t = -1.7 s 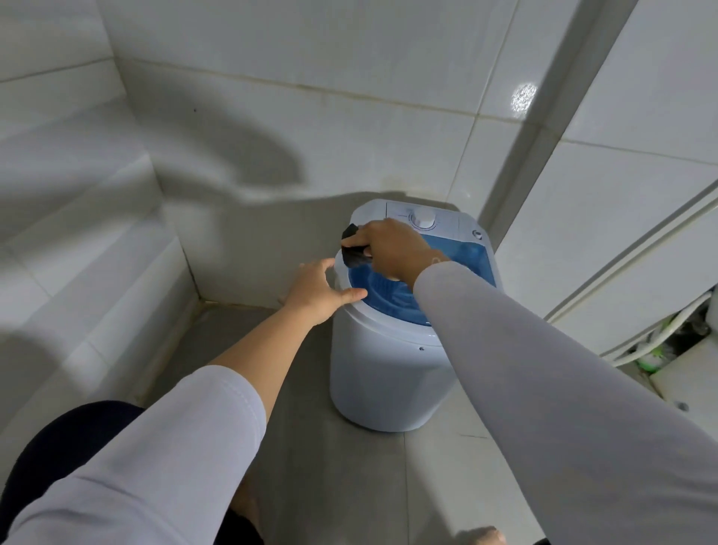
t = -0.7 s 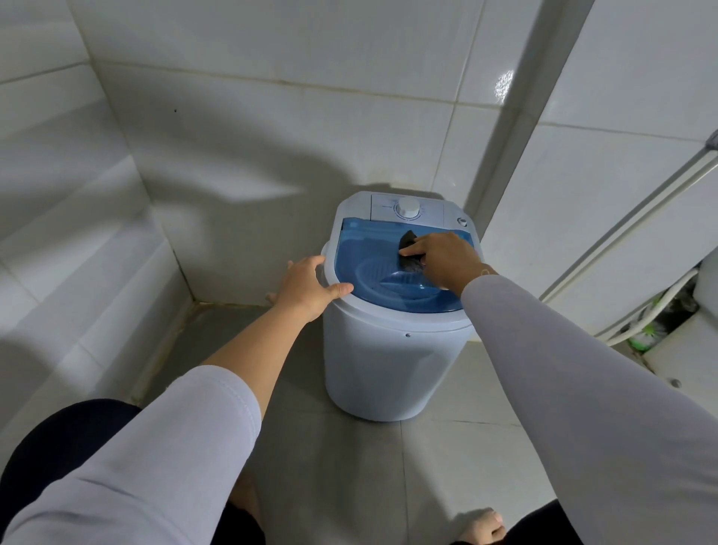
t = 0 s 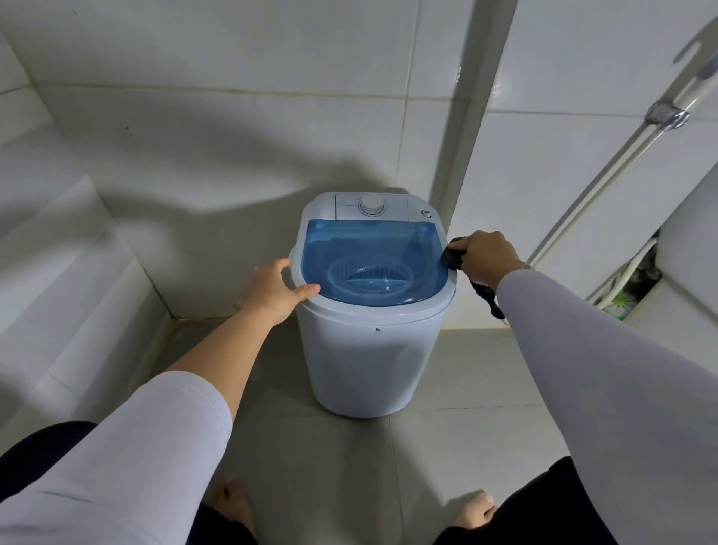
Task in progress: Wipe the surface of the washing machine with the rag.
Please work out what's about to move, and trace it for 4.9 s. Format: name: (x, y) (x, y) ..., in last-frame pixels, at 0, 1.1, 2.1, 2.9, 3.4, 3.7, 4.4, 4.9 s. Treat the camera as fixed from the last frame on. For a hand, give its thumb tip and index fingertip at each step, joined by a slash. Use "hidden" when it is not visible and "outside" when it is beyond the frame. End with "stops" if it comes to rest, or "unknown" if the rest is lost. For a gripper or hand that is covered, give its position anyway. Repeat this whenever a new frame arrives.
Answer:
dark rag: (454, 257) (350, 260) (448, 269) (315, 279) (342, 290) (374, 293) (425, 286) (444, 279)
left hand: (318, 284)/(287, 259) (317, 282)/(284, 258) (317, 283)/(284, 262) (296, 267)/(301, 259) (326, 274)/(301, 257) (339, 284)/(304, 257) (342, 286)/(305, 260) (342, 287)/(308, 266)
right hand: (466, 251)/(448, 252) (368, 261)/(339, 256) (460, 263)/(442, 260) (328, 281)/(305, 270) (355, 292)/(336, 282) (383, 291)/(368, 284) (433, 290)/(422, 276) (453, 281)/(443, 269)

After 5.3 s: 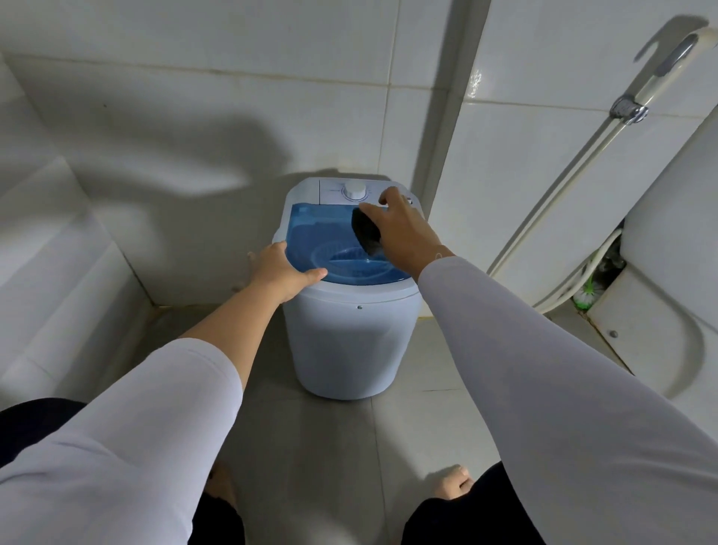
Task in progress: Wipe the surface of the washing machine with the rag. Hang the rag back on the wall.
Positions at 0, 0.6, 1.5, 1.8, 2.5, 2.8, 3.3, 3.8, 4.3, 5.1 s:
dark rag: (366, 231) (351, 253) (348, 258) (351, 260) (371, 254) (371, 254) (366, 284) (420, 265) (374, 218) (324, 124)
left hand: (328, 268)/(299, 249) (329, 270)/(290, 245) (327, 270)/(285, 242) (329, 270)/(287, 242) (328, 270)/(287, 245) (327, 269)/(289, 247) (327, 269)/(292, 251) (338, 245)/(343, 220) (342, 184)/(338, 181) (298, 71)/(304, 75)
right hand: (381, 247)/(366, 209) (373, 249)/(344, 245) (348, 250)/(341, 250) (349, 255)/(352, 246) (379, 257)/(372, 251) (376, 252)/(376, 249) (368, 279)/(347, 280) (409, 253)/(386, 248) (391, 192)/(384, 181) (332, 53)/(316, 34)

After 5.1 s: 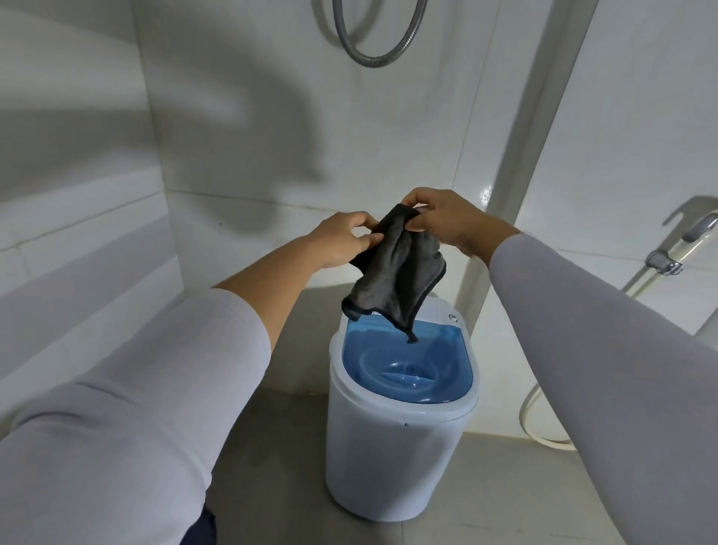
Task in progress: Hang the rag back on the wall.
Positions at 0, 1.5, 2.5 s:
dark rag: (396, 271) outside outside
left hand: (381, 233)/(384, 233) outside outside
right hand: (409, 226)/(400, 217) outside outside

